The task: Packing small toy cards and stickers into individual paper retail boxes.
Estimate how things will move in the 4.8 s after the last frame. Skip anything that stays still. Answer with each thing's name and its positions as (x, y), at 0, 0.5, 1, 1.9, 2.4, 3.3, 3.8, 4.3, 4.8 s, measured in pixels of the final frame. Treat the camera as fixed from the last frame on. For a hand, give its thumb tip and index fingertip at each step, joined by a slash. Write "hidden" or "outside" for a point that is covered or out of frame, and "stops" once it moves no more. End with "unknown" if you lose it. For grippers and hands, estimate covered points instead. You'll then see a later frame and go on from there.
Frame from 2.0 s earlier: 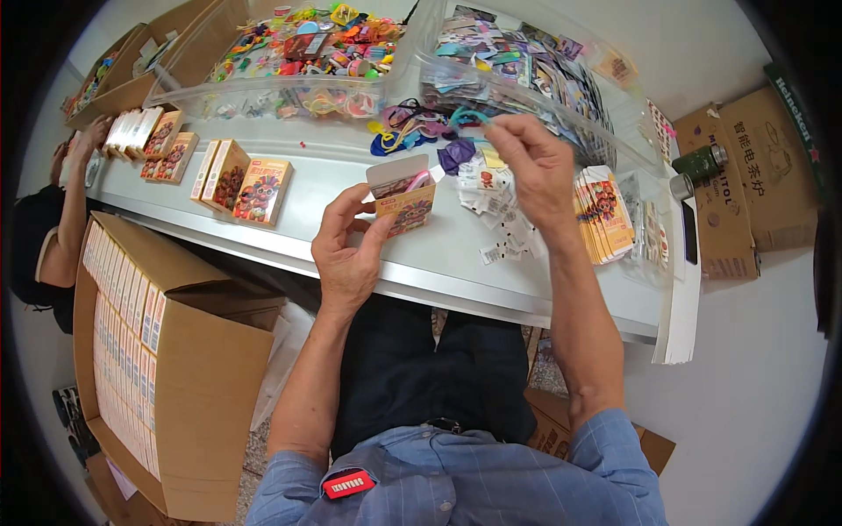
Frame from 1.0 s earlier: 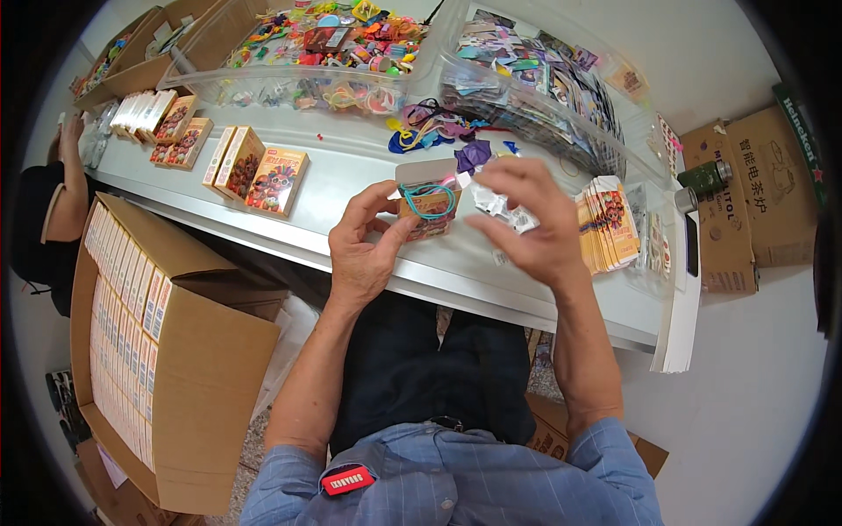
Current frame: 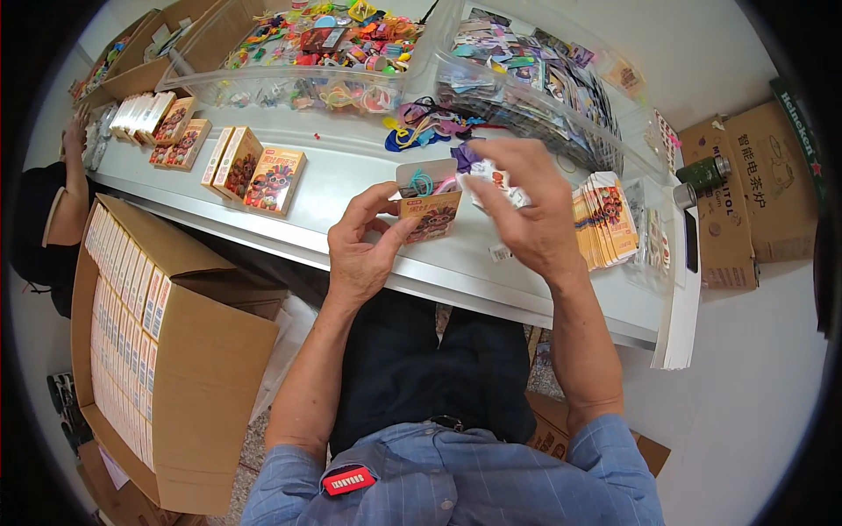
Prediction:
orange printed retail box: (429, 210) (434, 216) (432, 225) (429, 228) (431, 225) (434, 226) (437, 212) (432, 240) (435, 244)
teal elastic cord: (420, 184) (427, 190) (426, 201) (420, 209) (423, 225) (433, 214) hidden hidden hidden
left hand: (414, 224)/(394, 183) (415, 226)/(400, 186) (397, 219)/(397, 178) (404, 205)/(412, 200) (406, 214)/(416, 206) (407, 207)/(417, 195) (418, 212)/(420, 188) (421, 230)/(420, 208) (423, 224)/(429, 208)
right hand: (468, 192)/(468, 158) (469, 180)/(456, 180) (450, 198)/(442, 199) (447, 205)/(436, 200) (423, 221)/(427, 208) (458, 207)/(447, 193) (459, 221)/(450, 200) (456, 238)/(451, 215) (457, 237)/(455, 217)

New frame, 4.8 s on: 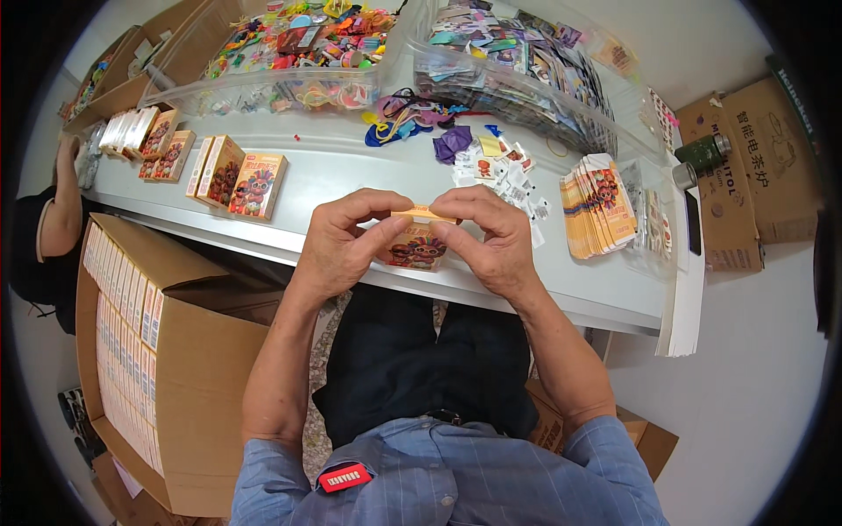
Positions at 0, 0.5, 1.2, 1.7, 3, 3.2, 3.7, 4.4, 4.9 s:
orange printed retail box: (416, 241) (416, 244) (415, 241) (389, 233) (256, 164) (272, 171) (268, 177) (245, 158) (239, 170)
orange printed retail box: (258, 185) (258, 185) (258, 185) (258, 185) (265, 177) (258, 167) (246, 169) (229, 154) (218, 162)
left hand: (402, 220)/(409, 204) (402, 216)/(411, 207) (402, 230)/(413, 214) (397, 267)/(370, 226) (270, 198)/(245, 170) (266, 190)/(251, 174) (269, 200)/(226, 176) (247, 171)/(204, 145) (322, 200)/(286, 159)
right hand: (439, 232)/(435, 212) (444, 225)/(436, 216) (440, 241)/(435, 224) (426, 218)/(422, 203) (399, 244)/(398, 240) (400, 245)/(398, 240) (400, 246)/(397, 242) (402, 248)/(401, 245) (528, 245)/(543, 232)

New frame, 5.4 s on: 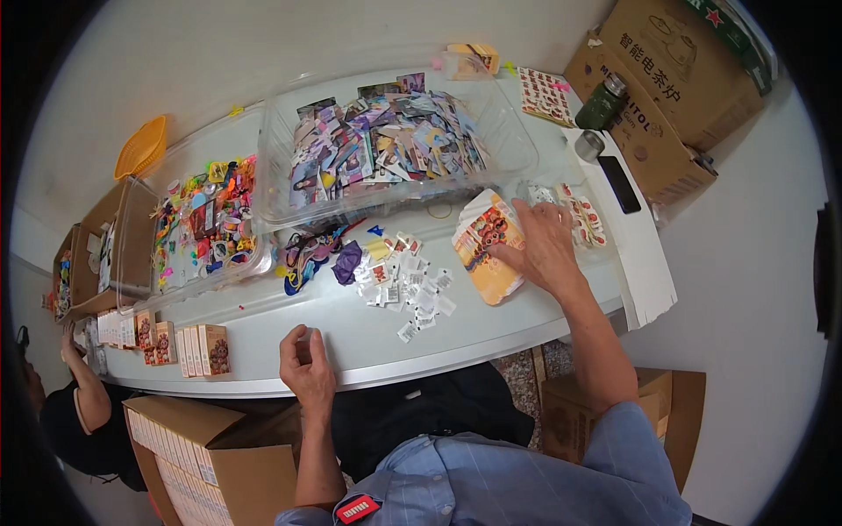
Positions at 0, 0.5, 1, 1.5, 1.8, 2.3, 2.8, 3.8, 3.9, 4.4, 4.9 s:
orange printed retail box: (488, 246) (492, 267) (392, 375) (394, 378) (394, 395) (419, 420) (424, 428) (423, 434) (423, 436) (414, 410) (369, 378)
left hand: (315, 334)/(305, 327) (329, 355)/(294, 330) (417, 395)/(399, 330) (375, 388)/(350, 366) (371, 399)/(354, 372) (400, 418)/(397, 404) (399, 411)/(396, 398) (400, 417)/(404, 408) (401, 423)/(406, 413) (403, 425)/(401, 413) (359, 392)/(338, 352)
right hand: (497, 250)/(518, 204) (517, 264)/(515, 252) (416, 382)/(409, 363) (409, 379)/(404, 366) (403, 397)/(401, 358) (420, 409)/(421, 399) (423, 405)/(419, 402) (421, 410)/(413, 406) (423, 416)/(414, 409) (423, 420)/(409, 401) (405, 410)/(388, 403)

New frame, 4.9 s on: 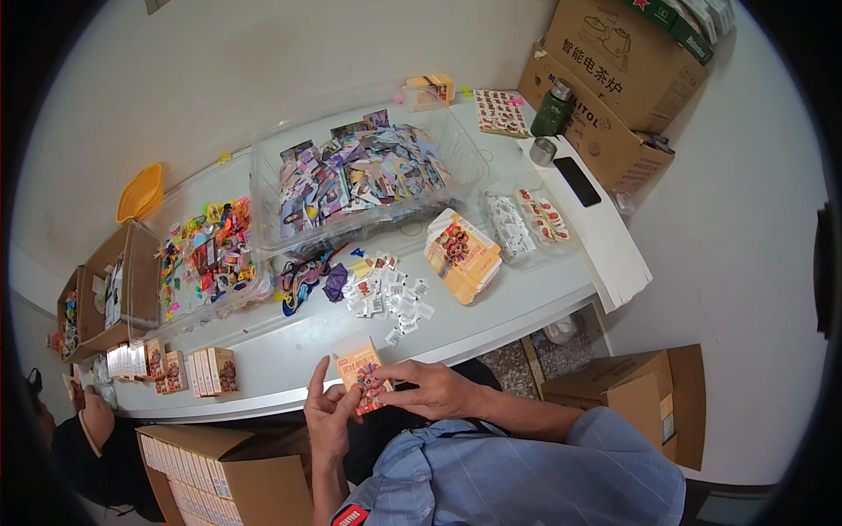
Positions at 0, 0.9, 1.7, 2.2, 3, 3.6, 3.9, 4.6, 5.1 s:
orange printed retail box: (363, 377) (331, 339) stops
purple picture card: hidden hidden (295, 204) (299, 276) (327, 319) stops
left hand: (356, 392)/(335, 360) (329, 354)/(302, 331) (332, 350)/(305, 329) stops
right hand: (398, 405)/(381, 396) (376, 336)/(369, 323) (301, 222)/(298, 194) (303, 252)/(296, 247) (374, 257)/(371, 243) (378, 269)/(374, 258) (375, 269)/(372, 259) (330, 308)/(326, 304) (338, 305)/(333, 297)

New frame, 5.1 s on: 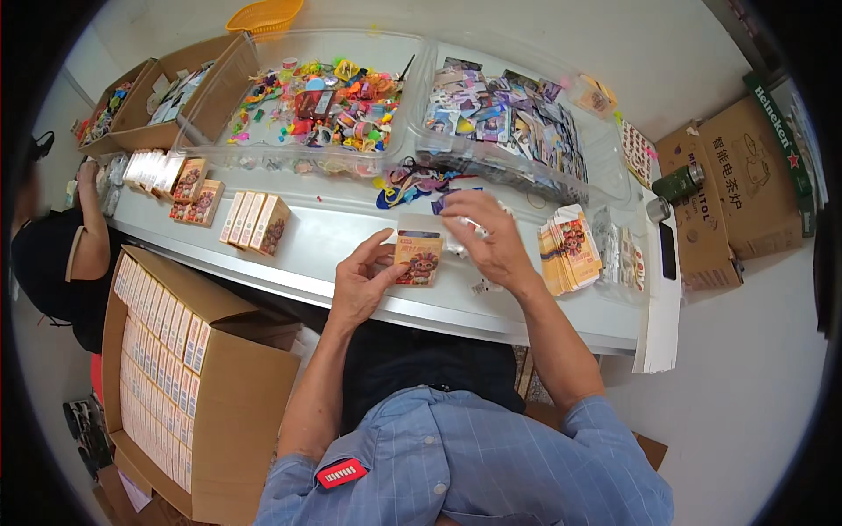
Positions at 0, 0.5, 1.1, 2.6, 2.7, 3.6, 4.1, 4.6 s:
small purple packet: (447, 203) (447, 203) (447, 203) (443, 207) (454, 199) (408, 242) (416, 244) (418, 240)
right hand: (453, 227)/(449, 216) (477, 302)/(501, 282) (504, 288)/(505, 287) (450, 204)/(455, 195) (462, 200)/(462, 194) (426, 258)/(422, 242) (417, 269)/(417, 240) (438, 209)/(435, 198)

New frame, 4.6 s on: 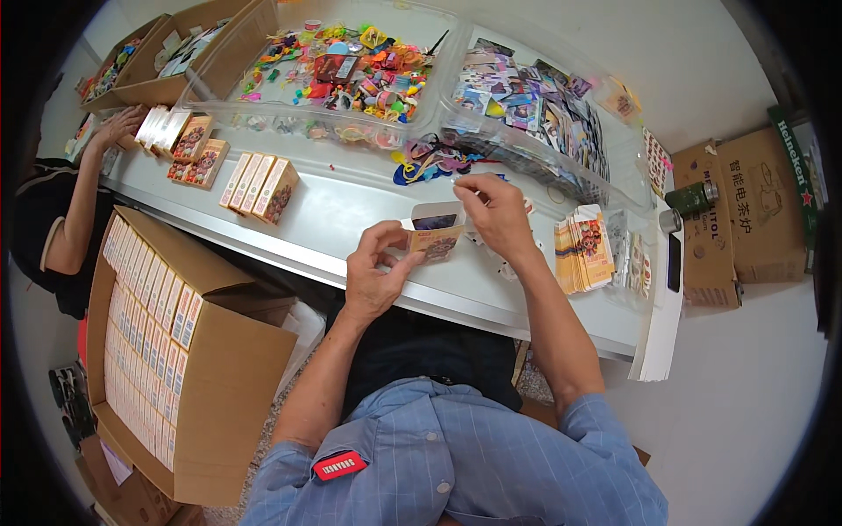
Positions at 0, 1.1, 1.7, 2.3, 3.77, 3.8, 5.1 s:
orange printed retail box: (434, 237) (432, 232) (438, 239) (438, 243) (437, 272) (437, 272) (436, 260)
left hand: (418, 258)/(396, 213) (418, 255)/(403, 215) (418, 257)/(412, 218) (419, 264)/(419, 231) (428, 260)/(434, 246) (430, 259)/(434, 247) (443, 280)/(426, 231)
right hand: (459, 192)/(457, 181) (454, 227)/(449, 210) (468, 216)/(454, 213) (448, 217)/(449, 233) (456, 263)/(449, 249) (457, 263)/(450, 249) (458, 254)/(453, 241)

